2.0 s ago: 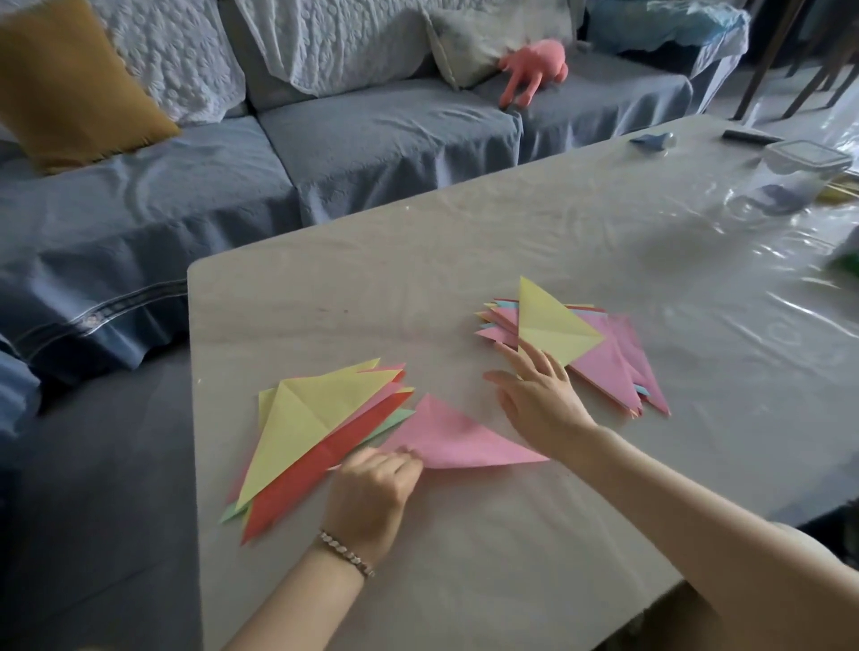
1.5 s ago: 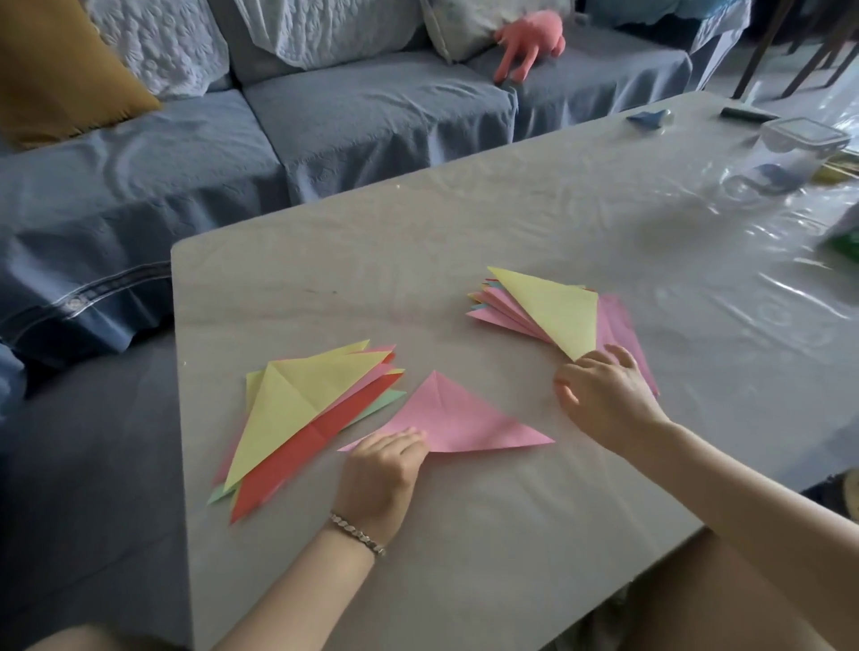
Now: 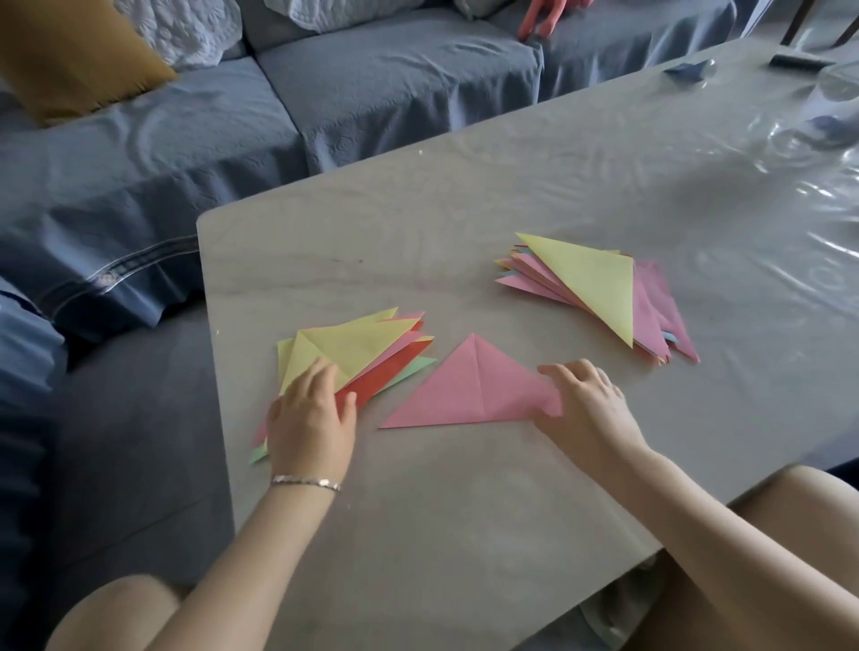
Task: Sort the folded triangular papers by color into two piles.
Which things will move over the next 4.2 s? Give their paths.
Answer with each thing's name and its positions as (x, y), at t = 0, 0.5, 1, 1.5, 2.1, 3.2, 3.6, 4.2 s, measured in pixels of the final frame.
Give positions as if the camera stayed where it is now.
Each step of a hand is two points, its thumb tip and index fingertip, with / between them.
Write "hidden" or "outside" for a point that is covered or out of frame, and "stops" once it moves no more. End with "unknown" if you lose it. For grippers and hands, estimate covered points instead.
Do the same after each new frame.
pink paper triangle: (476, 391) (481, 376) (614, 258) (634, 274) stops
yellow paper triangle: (329, 352) (328, 352) (444, 342) (492, 367) (490, 381) (483, 384) (488, 382) (595, 283)
pink paper triangle: (396, 346) (396, 346) (396, 346) (396, 346) (396, 346) (341, 350) (328, 351) (443, 372)
left hand: (347, 403)/(335, 381) (316, 382)/(314, 382) (411, 385)/(416, 375) (465, 407)/(475, 412) (441, 442)/(445, 431) (341, 395)/(322, 365) (310, 427)/(319, 405) (416, 418)/(437, 400)
right hand: (533, 405)/(537, 361) (517, 409)/(533, 406) (634, 292)/(658, 258) (519, 406)/(502, 391) (526, 426)/(527, 418) (499, 414)/(533, 353) (521, 396)/(538, 387) (623, 308)/(662, 273)

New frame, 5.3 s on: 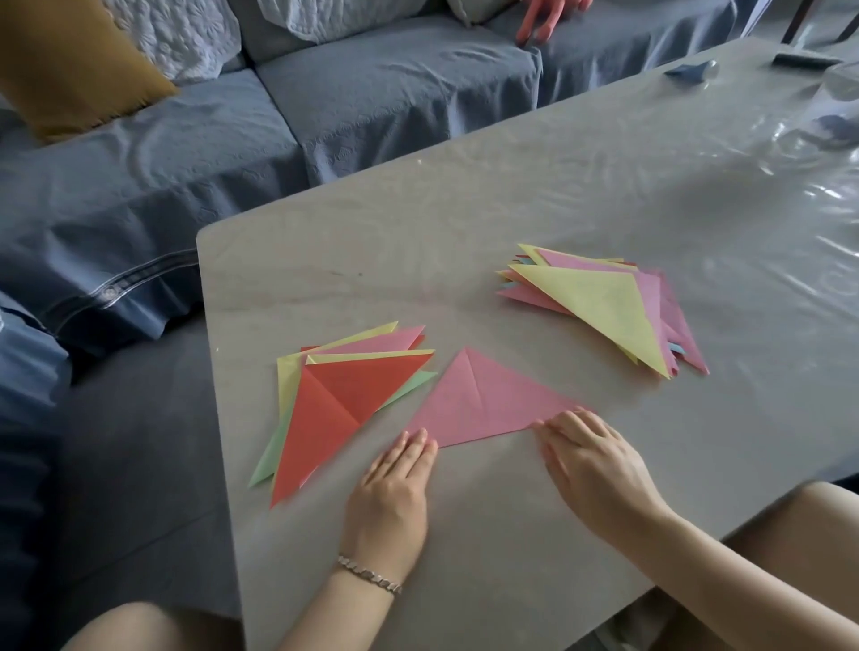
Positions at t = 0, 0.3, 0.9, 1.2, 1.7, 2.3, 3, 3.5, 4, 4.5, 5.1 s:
pink paper triangle: (481, 404) (480, 403) (478, 407) (473, 401) (535, 354) (603, 301) stops
red paper triangle: (336, 401) (336, 401) (336, 401) (348, 383) (359, 380) (445, 396) (469, 400) (470, 406) (465, 407) (471, 396) (505, 382)
yellow paper triangle: (362, 356) (362, 356) (362, 356) (362, 356) (362, 356) (362, 356) (362, 356) (362, 356) (362, 356) (346, 375) (344, 373)
left hand: (413, 481)/(439, 458) (378, 485)/(403, 463) (362, 471)/(383, 457) (356, 421)/(334, 377) (340, 449)/(356, 406) (425, 440)/(455, 423) (438, 472)/(466, 460) (373, 482)/(392, 464) (354, 473)/(369, 467) (350, 413)/(335, 377) (324, 407)/(339, 381)
right hand: (547, 431)/(542, 430) (593, 428)/(586, 423) (569, 413)/(570, 398) (493, 422)/(525, 360) (579, 372)/(572, 370) (541, 395)/(533, 372) (509, 450)/(494, 440) (591, 435)/(579, 429) (502, 428)/(516, 385) (501, 441)/(526, 427) (540, 426)/(556, 427)

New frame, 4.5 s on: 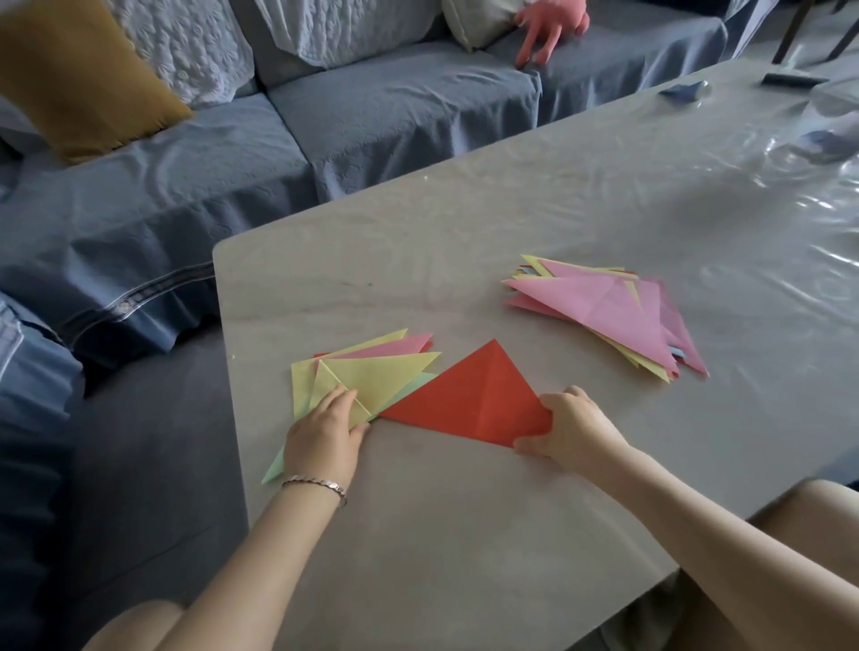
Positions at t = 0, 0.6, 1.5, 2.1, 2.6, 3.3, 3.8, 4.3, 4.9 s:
red paper triangle: (481, 399) (513, 384) (608, 301) (608, 301) (608, 301) (608, 301) (608, 301) (608, 301) hidden
yellow paper triangle: (360, 378) (360, 376) (474, 389) (475, 391) (473, 399) (467, 399) (593, 273) (605, 298) (605, 298)
green paper triangle: (412, 385) (412, 385) (412, 385) (412, 385) (412, 385) (412, 385) (347, 389) (343, 381) (476, 398)
left hand: (363, 416)/(349, 381) (339, 410)/(352, 385) (471, 426)/(481, 425) (470, 459)/(489, 451) (400, 473)/(421, 460) (377, 475)/(391, 471) (391, 458)/(381, 414) (362, 391)/(353, 402) (498, 445)/(491, 454)
right hand: (510, 442)/(535, 428) (548, 426)/(564, 427) (563, 391)/(553, 373) (506, 437)/(497, 434) (585, 409)/(582, 414) (503, 425)/(533, 374) (629, 312)/(626, 337) (570, 378)/(571, 348) (522, 444)/(505, 439)

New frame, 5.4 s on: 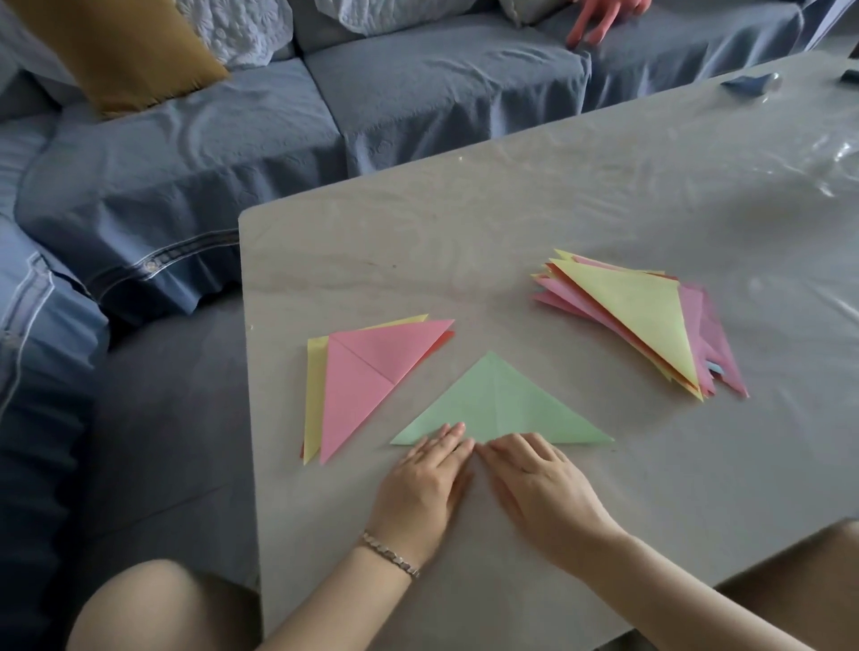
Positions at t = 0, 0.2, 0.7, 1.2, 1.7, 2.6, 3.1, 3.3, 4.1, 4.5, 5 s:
green paper triangle: (497, 405) (497, 404) (496, 409) (495, 410) (501, 399) (657, 308) stops
pink paper triangle: (365, 368) (365, 368) (365, 368) (365, 368) (378, 354) (507, 404) (505, 391) (504, 396) (504, 399) (499, 401) (507, 391)
yellow paper triangle: (315, 373) (315, 373) (315, 373) (315, 373) (315, 373) (315, 373) (315, 373) (315, 373) (315, 373) (315, 373) (357, 354)
left hand: (459, 469)/(472, 452) (458, 450)/(460, 450) (410, 459)/(412, 451) (408, 469)/(412, 452) (375, 397)/(361, 373) (454, 436)/(486, 429) (472, 459)/(495, 447) (451, 465)/(477, 448) (393, 459)/(406, 446) (379, 431)/(388, 421) (364, 388)/(358, 377)
right hand: (491, 470)/(479, 451) (512, 470)/(501, 448) (573, 473)/(568, 451) (541, 438)/(565, 389) (546, 440)/(567, 442) (610, 386)/(614, 355) (517, 449)/(507, 436) (537, 456)/(529, 441) (620, 470)/(612, 443) (547, 411)/(567, 364) (545, 424)/(562, 405)

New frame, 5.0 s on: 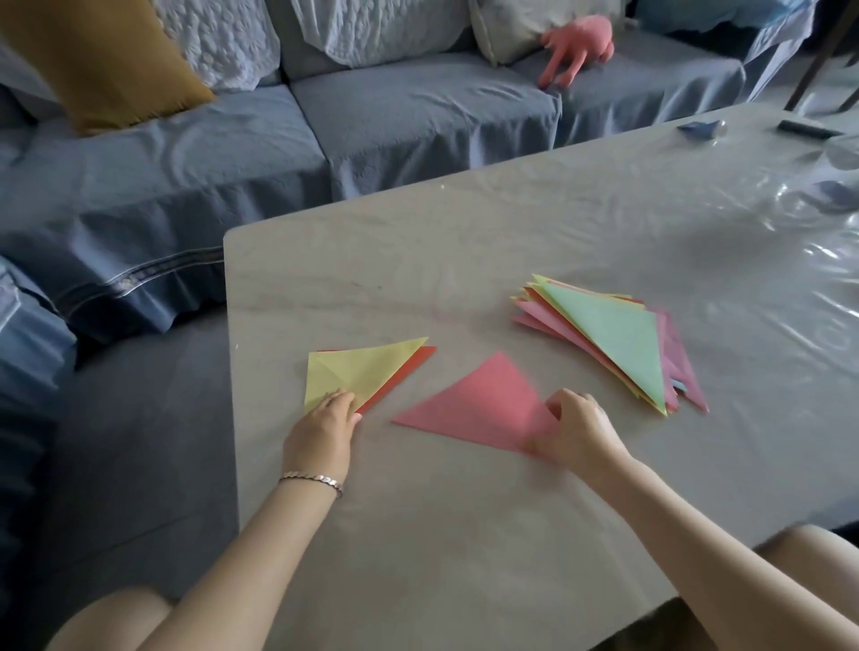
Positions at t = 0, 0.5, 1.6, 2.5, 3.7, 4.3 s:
pink paper triangle: (490, 408) (578, 328) (667, 338) stops
yellow paper triangle: (349, 372) (422, 363) (477, 407) (474, 420) (605, 316) (622, 334)
red paper triangle: (401, 372) (401, 372) (401, 372) (401, 372) (406, 368) (482, 400)
left hand: (350, 406)/(344, 395) (398, 414)/(415, 399) (458, 478)/(478, 464) (392, 475)/(386, 464) (379, 417)/(396, 390) (445, 446)/(464, 432)
right hand: (525, 440)/(542, 421) (625, 370)/(639, 337) (489, 463)/(480, 459) (583, 454)/(582, 461) (632, 359)/(651, 318) (524, 445)/(506, 431)

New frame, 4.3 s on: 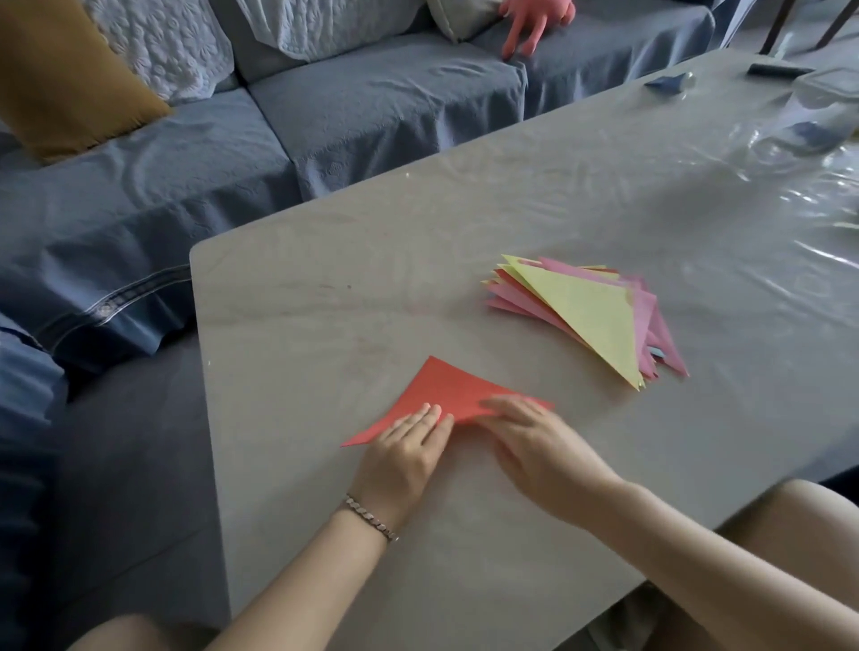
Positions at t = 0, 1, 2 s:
red paper triangle: (440, 393) (440, 410) (461, 370)
left hand: (420, 441)/(442, 424) (360, 483)/(368, 462) (390, 447)/(390, 452)
right hand: (499, 432)/(483, 419) (545, 427)/(545, 430) (501, 385)/(510, 387)

